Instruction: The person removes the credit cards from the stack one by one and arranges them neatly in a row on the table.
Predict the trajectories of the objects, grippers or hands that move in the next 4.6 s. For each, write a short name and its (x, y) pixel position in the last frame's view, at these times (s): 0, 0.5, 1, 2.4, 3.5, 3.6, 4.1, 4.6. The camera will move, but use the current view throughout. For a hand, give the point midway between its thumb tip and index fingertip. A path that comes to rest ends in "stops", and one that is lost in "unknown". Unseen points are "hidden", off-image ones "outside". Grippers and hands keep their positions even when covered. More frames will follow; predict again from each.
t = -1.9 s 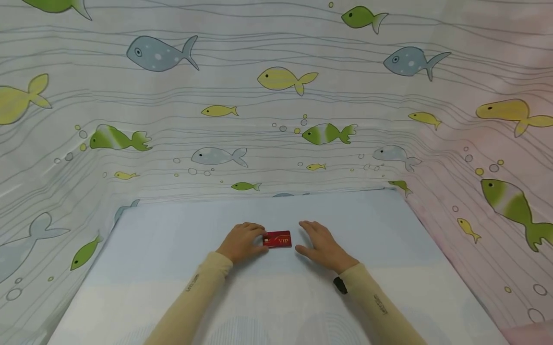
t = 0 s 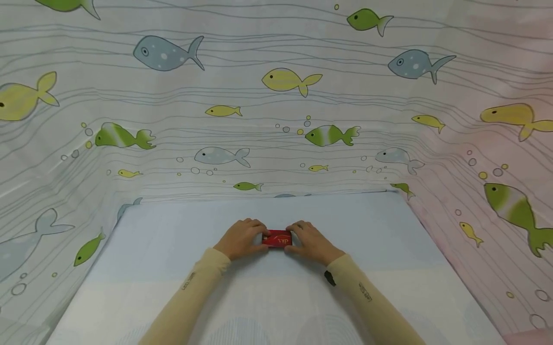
red VIP card: (276, 239) (270, 244) (258, 253) (207, 283) (187, 289) (186, 292) (187, 297) (188, 298)
left hand: (263, 242) (255, 247) (242, 256) (188, 288) (163, 299) (162, 302) (166, 306) (165, 308)
right hand: (281, 241) (275, 247) (264, 256) (213, 283) (187, 292) (185, 295) (187, 299) (186, 299)

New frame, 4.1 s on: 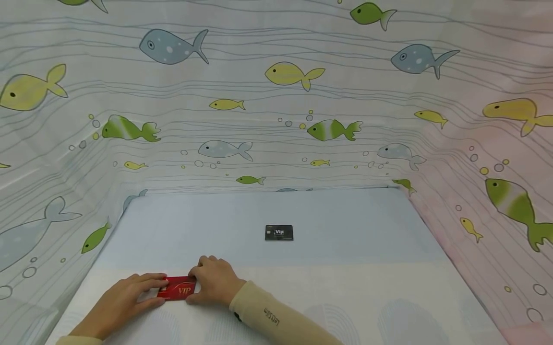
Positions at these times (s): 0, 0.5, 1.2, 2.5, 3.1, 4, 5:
left hand: (160, 296) (160, 298) (160, 296) (208, 257) (229, 248) (260, 236) (265, 236)
right hand: (181, 290) (181, 291) (182, 289) (238, 247) (262, 237) (281, 233) (283, 232)

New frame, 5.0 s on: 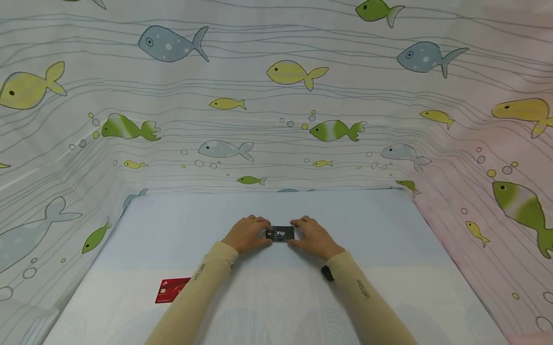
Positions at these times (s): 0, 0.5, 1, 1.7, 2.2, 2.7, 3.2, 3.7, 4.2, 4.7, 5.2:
black VIP card: (280, 234) (280, 233) (280, 234) (279, 233) (278, 234) (277, 239) (275, 242) (269, 246) (258, 252) (253, 254) (246, 256)
left hand: (266, 237) (266, 237) (266, 237) (267, 235) (265, 236) (262, 242) (260, 246) (254, 251) (244, 257) (239, 259) (231, 263)
right hand: (284, 234) (282, 235) (282, 236) (282, 235) (281, 237) (279, 242) (278, 244) (273, 250) (265, 255) (260, 257) (253, 261)

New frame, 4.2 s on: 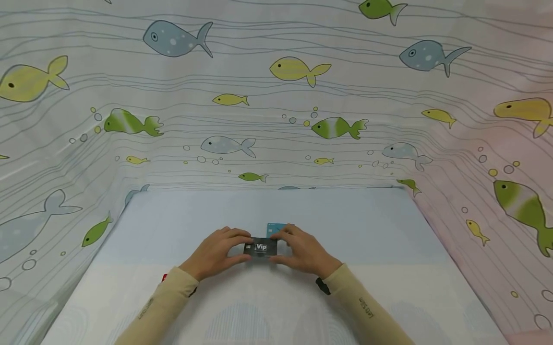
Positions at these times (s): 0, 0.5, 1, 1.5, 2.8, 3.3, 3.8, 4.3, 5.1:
black VIP card: (260, 247) (255, 249) (248, 252) (239, 256) (218, 274) (217, 280) stops
left hand: (245, 253) (240, 255) (232, 258) (223, 262) (201, 279) (200, 284) stops
right hand: (266, 252) (261, 253) (254, 257) (245, 260) (222, 277) (221, 283) stops

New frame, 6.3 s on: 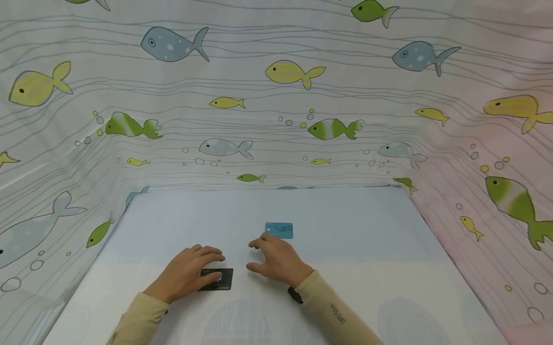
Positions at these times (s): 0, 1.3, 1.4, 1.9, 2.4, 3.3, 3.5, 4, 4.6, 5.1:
blue VIP card: (279, 230) (279, 230) (279, 230) (279, 230) (279, 230) (279, 230) (279, 230) (278, 230) (275, 233) (272, 240)
left hand: (216, 270) (245, 244) (247, 242) (260, 234) (265, 234) (265, 234) (265, 234) (263, 234) (260, 237) (256, 245)
right hand: (243, 258) (278, 240) (280, 240) (287, 237) (284, 232) (281, 232) (281, 232) (280, 232) (278, 236) (276, 243)

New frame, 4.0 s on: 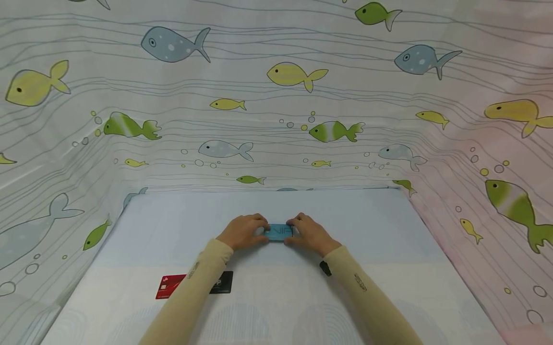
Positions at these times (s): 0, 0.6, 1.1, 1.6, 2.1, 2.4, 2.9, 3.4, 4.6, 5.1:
blue VIP card: (278, 232) (276, 235) (273, 242) (270, 248) (267, 258) (263, 266) (257, 275) (255, 279) stops
left hand: (263, 236) (261, 239) (257, 248) (254, 255) (250, 265) (247, 272) (240, 281) (237, 284) stops
right hand: (281, 234) (279, 238) (277, 245) (276, 252) (272, 262) (269, 269) (262, 278) (259, 281) stops

